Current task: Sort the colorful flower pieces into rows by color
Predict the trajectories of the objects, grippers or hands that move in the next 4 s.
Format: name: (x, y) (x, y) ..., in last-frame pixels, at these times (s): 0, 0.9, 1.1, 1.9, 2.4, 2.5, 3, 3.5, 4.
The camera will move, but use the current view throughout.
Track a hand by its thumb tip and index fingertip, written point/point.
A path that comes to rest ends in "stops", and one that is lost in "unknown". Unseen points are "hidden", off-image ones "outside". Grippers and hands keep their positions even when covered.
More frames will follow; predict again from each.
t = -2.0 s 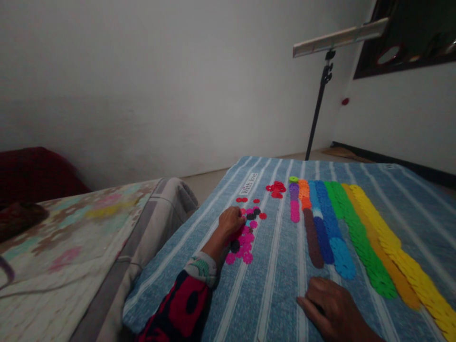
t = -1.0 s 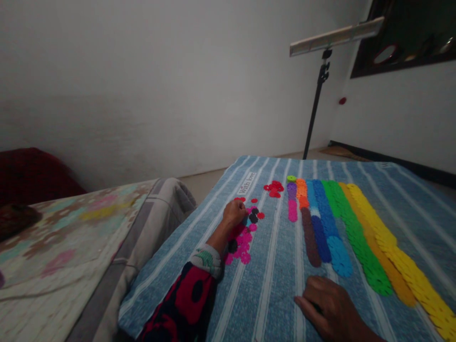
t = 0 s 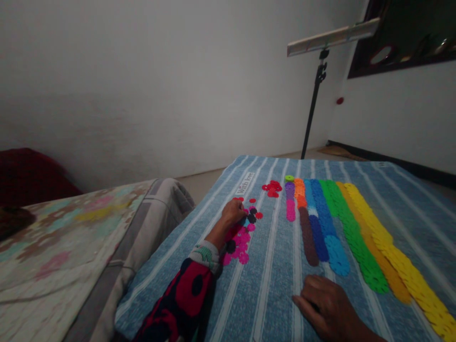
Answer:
left hand: (244, 214)/(244, 214) (287, 218)/(290, 220) (287, 218)/(289, 218) (278, 218)/(279, 212) (251, 212)/(252, 214) (251, 213)/(254, 213) (252, 213)/(256, 213) (250, 210)/(249, 209) (247, 217)/(245, 215)

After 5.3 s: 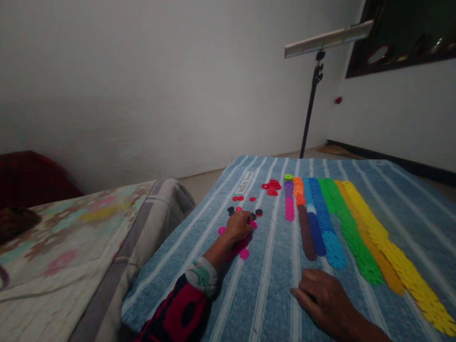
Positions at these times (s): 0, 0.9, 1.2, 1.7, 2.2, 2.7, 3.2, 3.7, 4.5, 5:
left hand: (250, 228)/(251, 225) (284, 220)/(287, 218) (281, 221)/(285, 219) (285, 222)/(286, 220) (293, 223)/(288, 218) (292, 222)/(290, 216) (270, 223)/(269, 219) (219, 231)/(221, 231) (223, 233)/(223, 234) (223, 244)/(221, 241)

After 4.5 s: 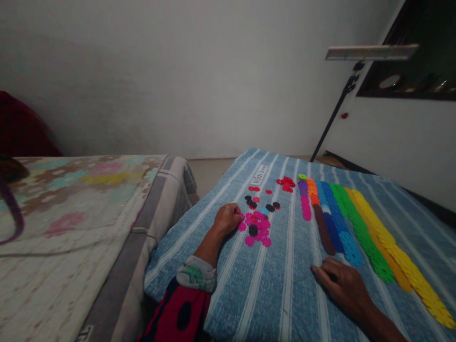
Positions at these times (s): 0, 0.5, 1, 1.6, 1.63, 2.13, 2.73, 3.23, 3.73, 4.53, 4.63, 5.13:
pink flower piece: (242, 227) (243, 227) (242, 226) (245, 220) (245, 220) (248, 221) (288, 216) (310, 213) (311, 218) stops
left hand: (240, 218)/(239, 218) (243, 226)/(239, 224) (241, 231)/(238, 226) (247, 225)/(238, 222) (247, 225)/(238, 221) (248, 220)/(241, 222) (281, 215)/(278, 215) (298, 211)/(303, 212) (296, 214)/(300, 215) (267, 214)/(269, 217) (251, 215)/(253, 218) (245, 221)/(244, 222)

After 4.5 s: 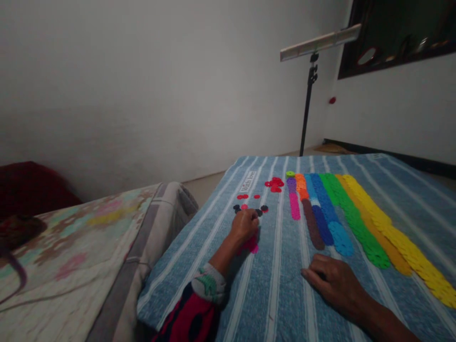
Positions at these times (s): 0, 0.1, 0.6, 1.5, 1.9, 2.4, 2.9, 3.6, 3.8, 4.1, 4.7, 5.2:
pink flower piece: hidden hidden hidden (238, 226) (238, 226) (240, 225) (231, 220) (297, 214) (297, 219) stops
left hand: (255, 222)/(258, 224) (240, 225)/(243, 228) (237, 233)/(236, 234) (238, 238)/(233, 238) (233, 225)/(231, 226) (237, 229)/(239, 227) (234, 221)/(228, 221) (293, 217)/(293, 215) (288, 215)/(291, 214) (281, 217)/(284, 216) (239, 226)/(238, 228) (245, 237)/(241, 237)

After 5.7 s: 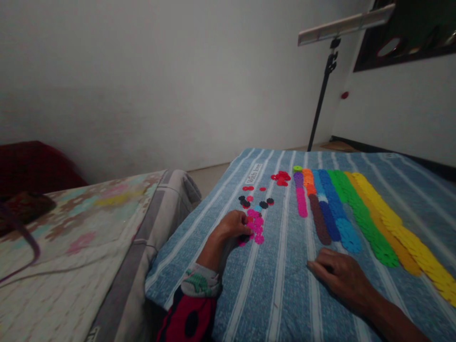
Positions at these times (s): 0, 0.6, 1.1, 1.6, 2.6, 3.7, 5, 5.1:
pink flower piece: hidden (251, 225) (250, 225) (277, 216) hidden hidden hidden hidden
left hand: (248, 233)/(245, 229) (249, 230)/(250, 226) (249, 230)/(246, 226) (276, 218)/(273, 217) (286, 216)/(287, 217) (288, 216)/(290, 214) (245, 214)/(245, 211) (247, 213)/(247, 210)

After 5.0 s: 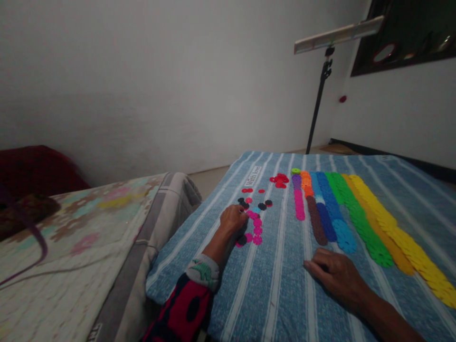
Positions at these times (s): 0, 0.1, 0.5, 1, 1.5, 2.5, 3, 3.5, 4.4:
left hand: (244, 215)/(245, 213) (246, 215)/(246, 212) (245, 216)/(245, 215) (254, 218)/(254, 217) (253, 219)/(255, 218) (257, 229)/(254, 228) (258, 227)/(260, 227) unknown

